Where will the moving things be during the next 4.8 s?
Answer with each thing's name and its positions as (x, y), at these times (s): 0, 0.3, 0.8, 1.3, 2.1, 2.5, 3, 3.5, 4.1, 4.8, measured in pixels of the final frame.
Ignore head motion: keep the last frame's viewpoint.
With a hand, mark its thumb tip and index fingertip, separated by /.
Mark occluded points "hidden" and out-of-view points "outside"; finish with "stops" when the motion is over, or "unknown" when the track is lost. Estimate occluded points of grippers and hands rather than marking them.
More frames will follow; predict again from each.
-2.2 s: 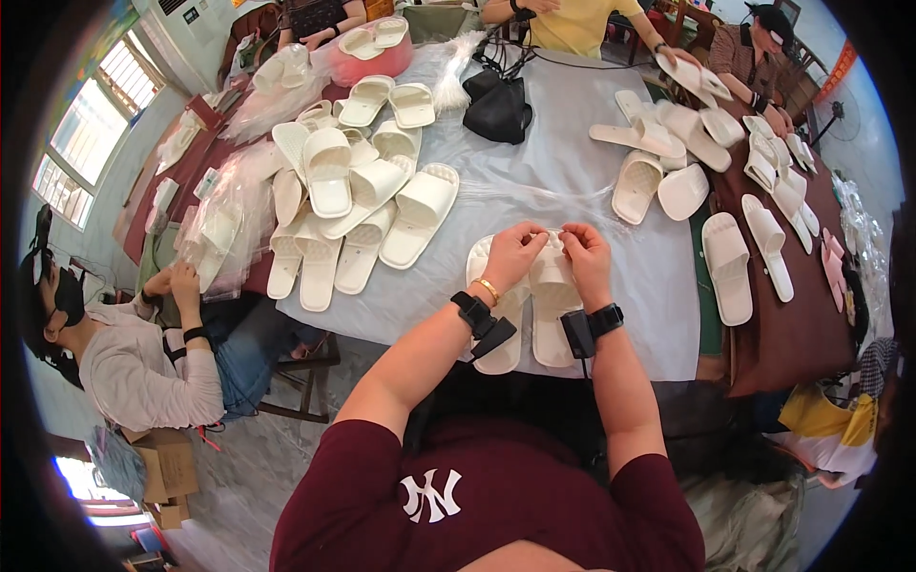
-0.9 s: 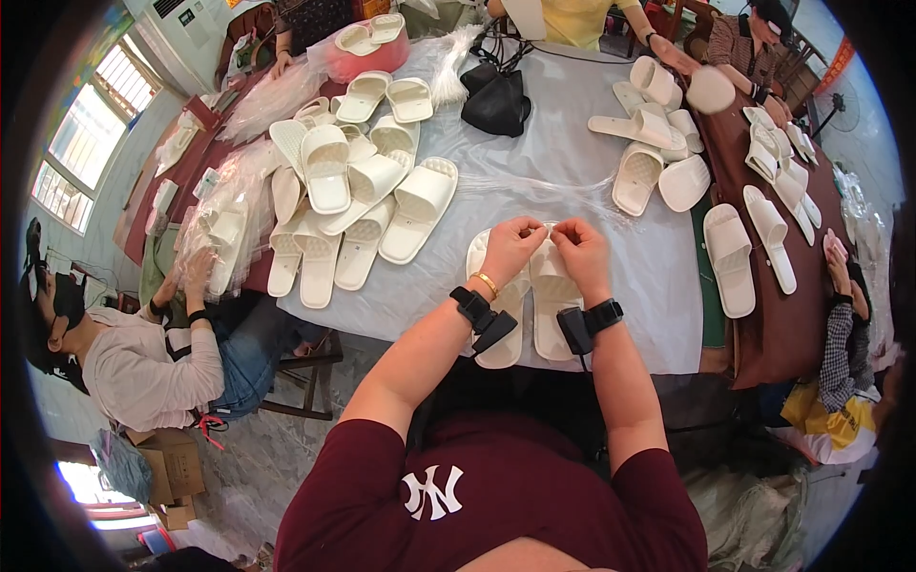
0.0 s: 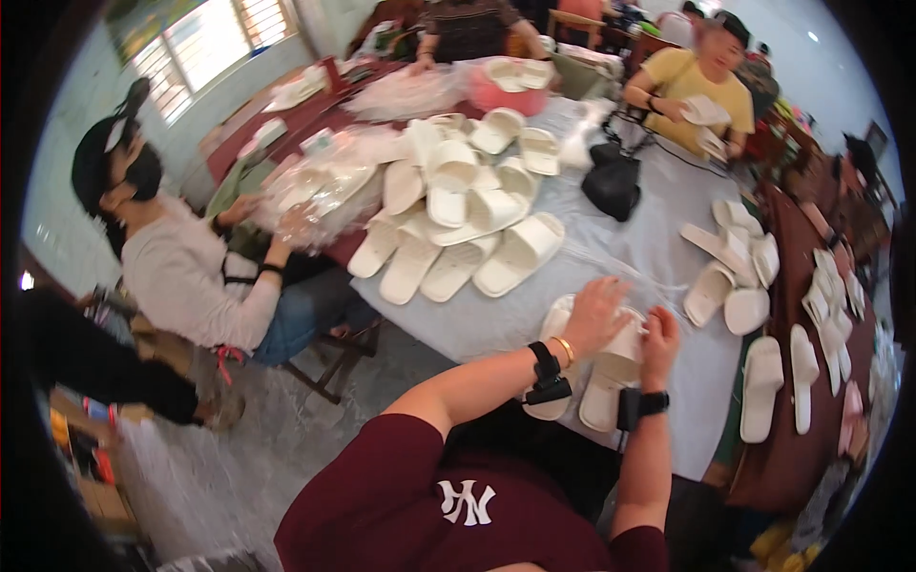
white slipper: (554, 357) (559, 351) (556, 323) (435, 153) (454, 185) stops
white slipper: (613, 372) (610, 368) (584, 370) (486, 158) (519, 190) stops
white slipper: (761, 386) (761, 386) (761, 386) (761, 386) (761, 386) (752, 373) (750, 370) (735, 373) (591, 379) (557, 351)
white slipper: (803, 376) (803, 376) (803, 376) (803, 376) (801, 372) (789, 363) (779, 366) (764, 369) (648, 375) (607, 375)
left hand: (629, 306)/(624, 286) (593, 372)/(579, 361) (580, 344)/(570, 340) (470, 193)/(457, 171) (507, 337)/(505, 319) (513, 355)/(511, 340) (501, 358)/(499, 347) (519, 367)/(520, 355) (561, 384)/(562, 348) (552, 344)/(550, 315)
right hand: (654, 317)/(654, 309) (655, 343)/(652, 338) (652, 347)/(648, 345) (659, 344)/(655, 341) (786, 374)/(800, 375) (773, 383)/(789, 363) (765, 368)/(774, 362) (747, 375)/(756, 382) (667, 383)/(683, 371) (631, 384)/(638, 381)

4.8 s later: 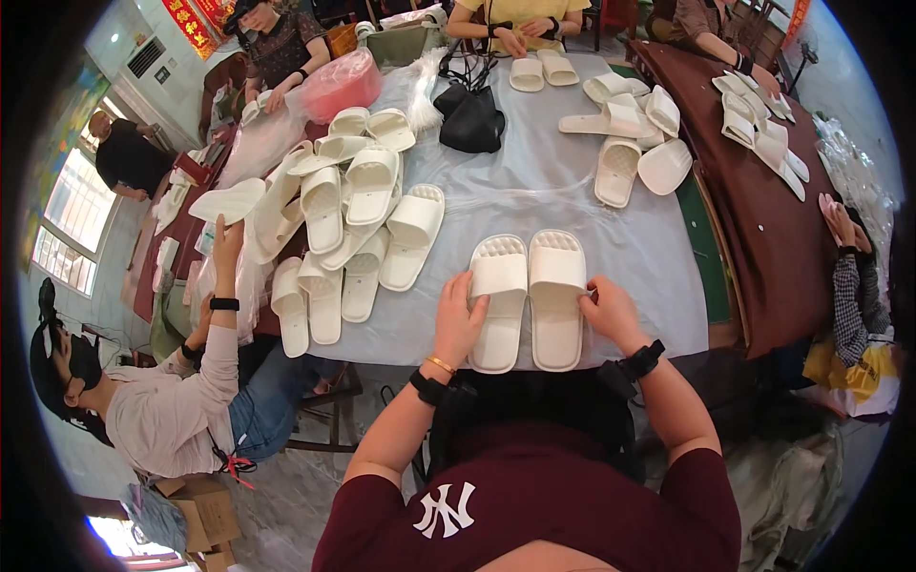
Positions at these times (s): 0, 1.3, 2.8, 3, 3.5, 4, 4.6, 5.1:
thin clear plastic tie: hidden hidden (532, 201) (532, 200) (561, 189) (625, 163) (684, 168) (709, 168)
left hand: (484, 300)/(469, 275) (498, 226)/(478, 190) (508, 232)/(496, 197) (506, 231)/(494, 197) (509, 233)/(497, 199) (508, 231)/(496, 198) (510, 232)/(496, 198) (496, 206)/(486, 171)
right hand: (584, 296)/(591, 288) (547, 185)/(548, 188) (549, 193)/(548, 193) (551, 187)/(551, 188) (596, 160)/(590, 163) (666, 142)/(664, 146) (716, 142)/(710, 145) (701, 205)/(699, 201)

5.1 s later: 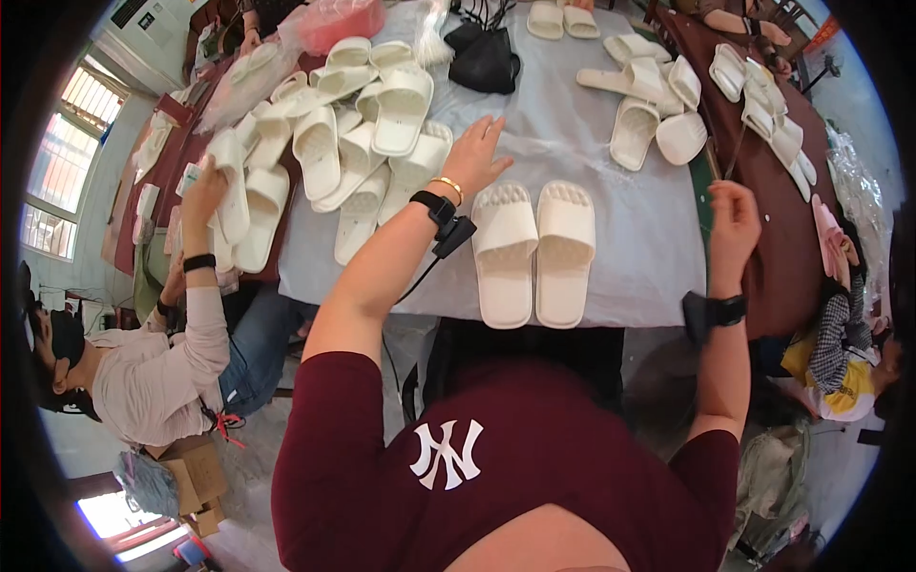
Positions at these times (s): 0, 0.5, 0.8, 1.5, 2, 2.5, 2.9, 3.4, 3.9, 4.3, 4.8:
thin clear plastic tie: (734, 157) (545, 289) (535, 348) (527, 249) (532, 195) (517, 190) (540, 187) (539, 194) (537, 190) (537, 197) (532, 199)
left hand: (508, 155)/(501, 118) (515, 272)/(527, 274) (518, 317)/(510, 337) (496, 253)/(485, 275) (464, 185)/(456, 197) (462, 189)/(454, 190) (529, 188)/(528, 187) (533, 197)/(529, 195) (533, 193)/(529, 191) (533, 202)/(529, 200) (526, 202)/(523, 201)
right hand: (721, 190)/(720, 186) (569, 299)/(570, 298) (561, 346)/(563, 343) (567, 277)/(559, 268) (598, 202)/(605, 193) (577, 193)/(578, 194) (555, 184)/(552, 182) (548, 192)/(547, 189) (547, 191)/(547, 187) (547, 198)/(544, 195) (538, 200)/(538, 199)

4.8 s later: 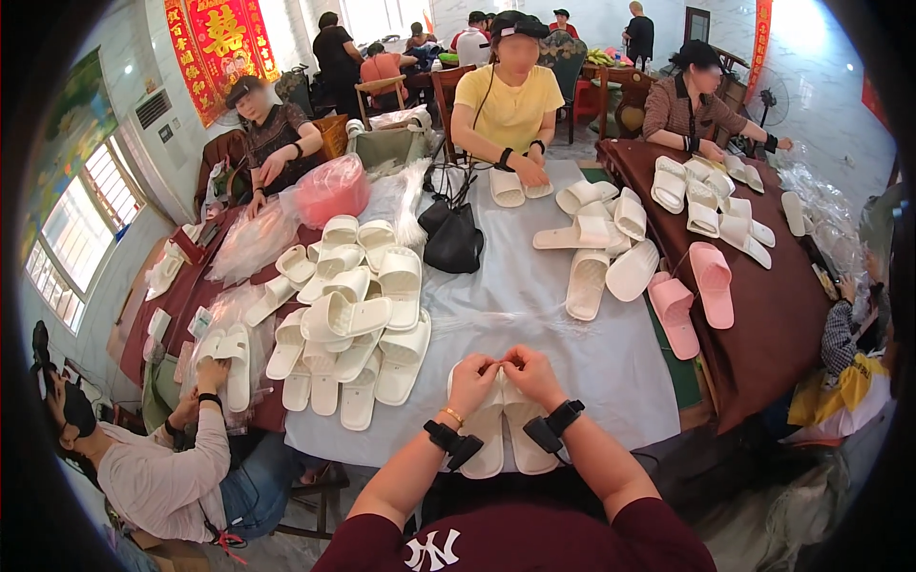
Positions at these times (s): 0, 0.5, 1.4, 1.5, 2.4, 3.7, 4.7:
white slipper: (481, 420) (481, 420) (453, 396) (450, 393) (326, 317) stops
white slipper: (528, 418) (528, 418) (507, 424) (502, 422) (362, 333) stops
pink slipper: (673, 313) (673, 313) (673, 313) (673, 313) (673, 313) (512, 423) (503, 423)
pink slipper: (711, 283) (711, 283) (711, 283) (711, 283) (709, 284) (545, 378) (535, 379)
left hand: (496, 365)/(494, 364) (498, 364)/(495, 362) (489, 408)/(490, 394) (485, 405)/(487, 393) (367, 368)/(361, 342) (497, 561)/(523, 555) (455, 427)/(455, 420)
right hand: (506, 363)/(506, 361) (511, 361)/(510, 361) (547, 368)/(543, 366) (555, 367)/(551, 365) (715, 315)/(736, 312) (585, 386)/(572, 383) (626, 394)/(628, 391)

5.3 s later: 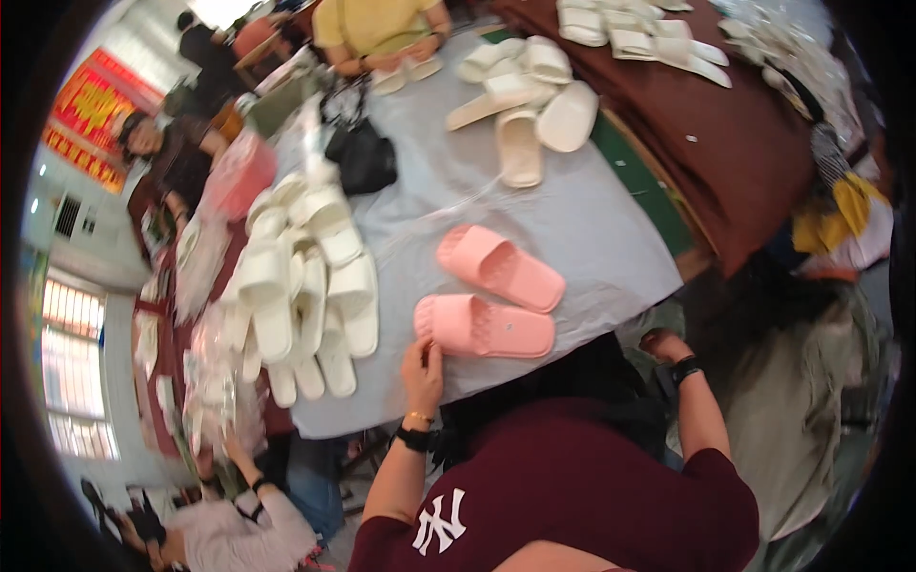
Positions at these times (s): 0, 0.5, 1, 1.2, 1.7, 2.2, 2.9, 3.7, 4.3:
pink slipper: (484, 327) (486, 320) (466, 328) (471, 331) (466, 326) stops
pink slipper: (499, 267) (500, 263) (498, 273) (501, 276) (508, 286) (501, 290) stops
left hand: (435, 348)/(431, 338) (470, 338)/(432, 311) (460, 322)/(436, 284) (466, 322)/(441, 285) (462, 316)/(440, 281) (463, 313)/(440, 279) (449, 277)/(430, 252) (447, 243)/(432, 212) (445, 245)/(429, 214)
right hand: (643, 345)/(645, 342) (562, 272)/(560, 247) (539, 277)/(534, 256) (533, 262)/(530, 235) (532, 259)/(529, 248) (547, 246)/(536, 237) (537, 197)/(537, 195) (559, 183)/(557, 183) (746, 159)/(744, 153)

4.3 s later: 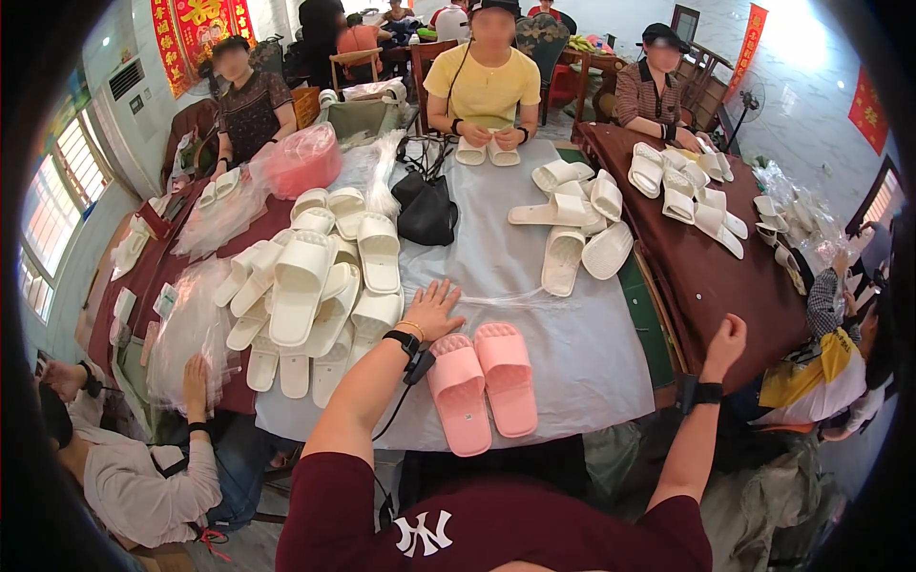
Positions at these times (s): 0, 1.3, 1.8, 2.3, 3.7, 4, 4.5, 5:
thin clear plastic tie: hidden (485, 389) (480, 402) (446, 368) (483, 350) (485, 347) (500, 363) (485, 385)
left hand: (462, 321)/(456, 289) (466, 391)/(476, 393) (446, 388)/(452, 378) (424, 352)/(420, 346) (447, 313)/(444, 323) (451, 313)/(445, 320) (456, 323)/(455, 325) (470, 323)/(466, 326)
right hand: (729, 319)/(729, 315) (507, 403)/(504, 391) (499, 425)/(504, 427) (470, 388)/(476, 391) (527, 399)/(526, 399) (521, 394)/(521, 394) (544, 399)/(545, 397) (507, 436)/(511, 435)

